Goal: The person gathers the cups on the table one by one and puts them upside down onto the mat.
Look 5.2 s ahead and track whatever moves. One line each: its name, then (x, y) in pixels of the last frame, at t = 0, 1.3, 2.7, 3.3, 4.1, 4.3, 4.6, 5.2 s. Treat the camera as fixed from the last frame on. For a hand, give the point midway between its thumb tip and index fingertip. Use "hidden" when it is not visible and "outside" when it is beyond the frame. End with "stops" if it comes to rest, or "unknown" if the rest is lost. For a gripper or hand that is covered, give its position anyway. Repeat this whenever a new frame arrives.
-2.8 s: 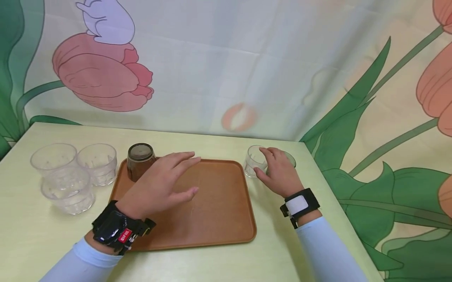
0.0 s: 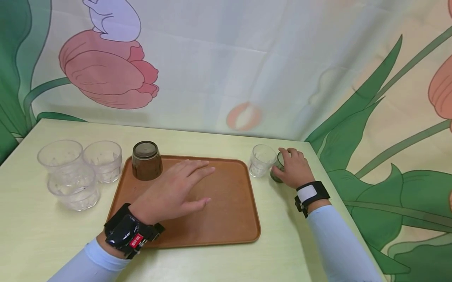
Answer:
smoky green glass cup: (282, 167) (286, 172) (276, 176) (265, 177) (258, 178) (256, 178) (251, 179) (242, 179)
right hand: (266, 156) (269, 160) (262, 164) (255, 164) (248, 165) (246, 166) (242, 167) (234, 166)

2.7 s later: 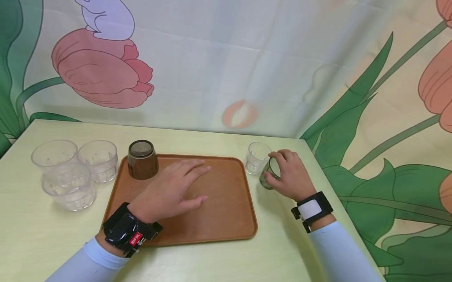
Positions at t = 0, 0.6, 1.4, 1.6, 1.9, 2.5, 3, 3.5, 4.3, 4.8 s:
smoky green glass cup: (271, 173) (261, 174) (253, 175) (252, 175) (247, 175) (238, 176) (231, 177) (222, 178) (217, 180) (213, 177)
right hand: (258, 161) (251, 162) (244, 163) (242, 163) (238, 164) (230, 164) (224, 165) (217, 166) (214, 167) (213, 164)

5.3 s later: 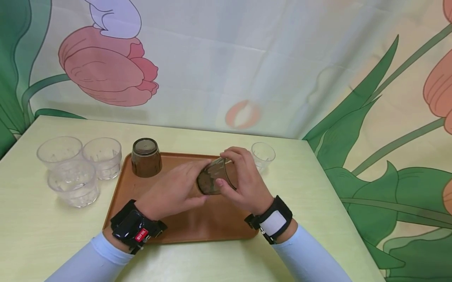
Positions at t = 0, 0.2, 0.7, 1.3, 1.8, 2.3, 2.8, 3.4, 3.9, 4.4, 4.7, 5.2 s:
smoky green glass cup: (215, 176) (215, 176) (214, 176) (215, 177) (217, 174) (216, 173) (215, 173) (211, 168) stops
left hand: (207, 175) (206, 174) (206, 175) (205, 175) (205, 171) (204, 171) (206, 172) (202, 168) stops
right hand: (216, 163) (215, 163) (213, 171) (218, 173) (220, 171) (219, 169) (217, 169) (225, 166) (234, 168) (239, 174) (237, 177) (237, 178)

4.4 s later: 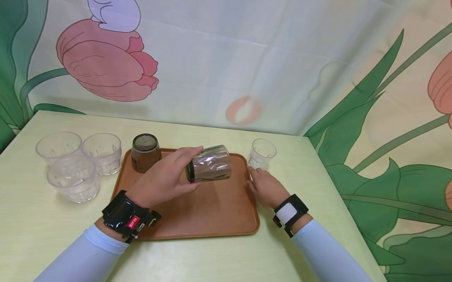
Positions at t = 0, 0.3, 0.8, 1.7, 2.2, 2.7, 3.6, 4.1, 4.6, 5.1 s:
smoky green glass cup: (209, 164) (209, 164) (209, 164) (203, 163) (202, 161) (203, 162) (202, 161) (201, 161) (196, 159) (184, 157)
left hand: (200, 164) (199, 164) (200, 164) (192, 162) (193, 161) (194, 162) (194, 161) (193, 160) (189, 159) (180, 155)

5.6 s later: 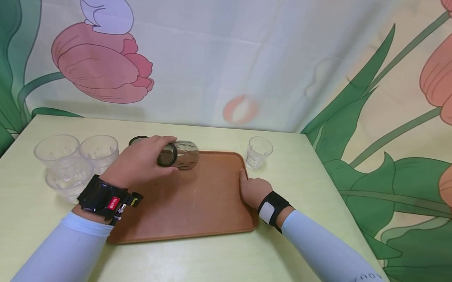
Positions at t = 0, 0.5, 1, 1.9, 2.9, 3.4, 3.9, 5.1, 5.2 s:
left hand: (176, 152) (175, 151) (175, 151) (175, 151) (174, 148) (174, 147) (174, 147) (187, 150) (187, 151)

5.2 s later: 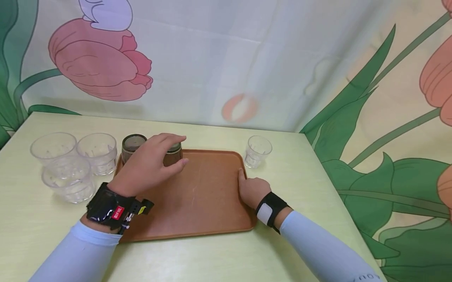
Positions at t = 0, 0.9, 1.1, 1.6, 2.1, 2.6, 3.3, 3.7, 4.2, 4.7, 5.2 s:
left hand: (186, 150) (187, 151) (187, 151) (188, 152) (188, 152) (189, 151) (191, 153) (192, 154) (192, 155) (195, 158) (198, 161)
right hand: (235, 173) (235, 172) (235, 169) (226, 155) (219, 148) (214, 148) (208, 153) (212, 152) (220, 148) (229, 146) (233, 146)

